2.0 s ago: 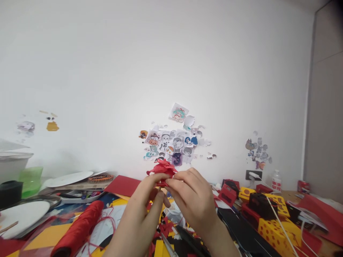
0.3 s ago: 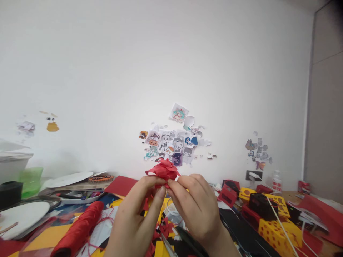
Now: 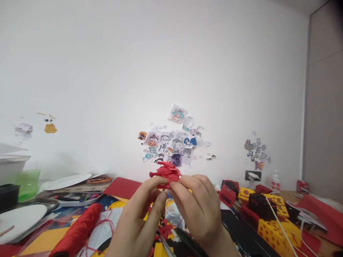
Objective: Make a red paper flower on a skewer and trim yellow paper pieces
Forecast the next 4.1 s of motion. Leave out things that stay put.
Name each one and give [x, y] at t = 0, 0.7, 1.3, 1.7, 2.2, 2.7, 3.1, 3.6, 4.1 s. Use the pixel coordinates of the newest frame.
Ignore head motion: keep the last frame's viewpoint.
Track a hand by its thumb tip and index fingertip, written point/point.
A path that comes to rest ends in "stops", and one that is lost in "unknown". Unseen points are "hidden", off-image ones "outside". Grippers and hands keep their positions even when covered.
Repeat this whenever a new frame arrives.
red paper flower on a skewer: [167, 173] [163, 175] [160, 178] [160, 180] [162, 176] [158, 174] [166, 181] stops
thin red stick: hidden hidden hidden hidden hidden [173, 192] [166, 191] hidden hidden
left hand: [164, 193]/[167, 185] [165, 195]/[168, 187] [160, 197]/[162, 183] [161, 195]/[166, 190] [160, 194]/[162, 188] [153, 185]/[145, 180] [161, 195]/[155, 177] [165, 198]/[164, 178] [160, 195]/[164, 189]
right hand: [176, 192]/[170, 184] [177, 195]/[172, 188] [176, 198]/[170, 191] [177, 201]/[168, 194] [175, 198]/[168, 189] [188, 194]/[180, 195] [178, 193]/[172, 192] [178, 190]/[169, 179] [173, 194]/[167, 187]

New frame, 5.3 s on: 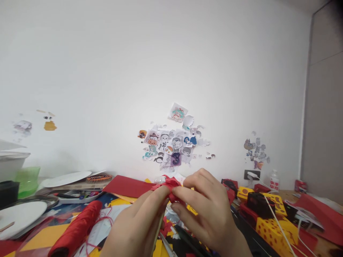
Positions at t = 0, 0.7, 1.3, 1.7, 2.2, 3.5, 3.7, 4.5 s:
red paper flower on a skewer: [170, 186] [171, 187] [170, 188] [169, 193] [169, 190] [162, 172] [165, 175] [167, 174]
left hand: [163, 206]/[172, 190] [164, 205]/[166, 188] [161, 203]/[162, 190] [156, 206]/[168, 199] [161, 204]/[168, 194] [158, 183]/[146, 155] [163, 189]/[160, 164] [163, 197]/[168, 186]
right hand: [177, 199]/[173, 195] [178, 195]/[172, 190] [183, 197]/[174, 194] [182, 202]/[171, 197] [178, 198]/[168, 191] [184, 191]/[175, 186] [186, 191]/[175, 181] [179, 191]/[170, 188]

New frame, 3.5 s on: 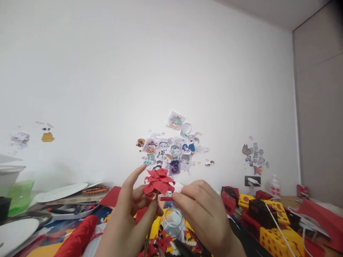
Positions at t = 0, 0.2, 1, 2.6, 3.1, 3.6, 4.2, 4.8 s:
red paper flower on a skewer: [159, 183] [162, 187] [164, 185] [165, 194] [165, 194] [165, 196] [163, 196] [163, 188]
left hand: [155, 195]/[144, 167] [161, 201]/[158, 175] [160, 209]/[165, 198] [159, 220]/[166, 205] [159, 218]/[164, 203] [152, 219]/[161, 205] [153, 221]/[164, 206] [160, 211]/[154, 181]
right hand: [181, 202]/[172, 198] [182, 202]/[171, 192] [175, 202]/[167, 199] [173, 206]/[171, 200] [176, 207]/[170, 203] [178, 208]/[171, 205] [173, 214]/[165, 207] [176, 203]/[167, 192]

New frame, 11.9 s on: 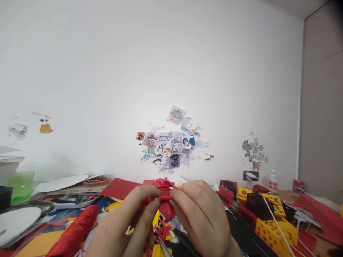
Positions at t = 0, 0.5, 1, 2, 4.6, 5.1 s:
red paper flower on a skewer: [165, 193] [161, 192] [158, 188] [161, 179] [163, 180] [173, 186]
thin red stick: hidden hidden hidden [174, 202] [176, 226] [190, 223]
right hand: [179, 202]/[171, 195] [178, 206]/[167, 196] [172, 204]/[165, 195] [175, 189]/[171, 183] [176, 196]/[175, 192] [190, 192]/[183, 189]

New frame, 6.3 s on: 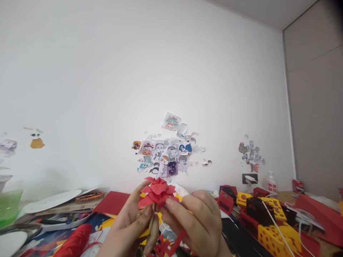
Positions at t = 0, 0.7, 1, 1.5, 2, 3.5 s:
red paper flower on a skewer: [158, 193] [154, 205] [149, 218] [139, 182] [135, 178] [137, 182]
thin red stick: [177, 243] [179, 204] [179, 195] [180, 183] [148, 216] [153, 215]
left hand: [155, 201]/[155, 181] [156, 207]/[144, 174] [154, 209]/[145, 178] [147, 187]/[131, 168] [137, 183]/[124, 172] [130, 193]/[131, 198]
right hand: [168, 210]/[169, 200] [172, 230]/[162, 213] [181, 228]/[168, 214] [176, 180]/[170, 184] [131, 219]/[129, 225] [142, 214]/[140, 219]

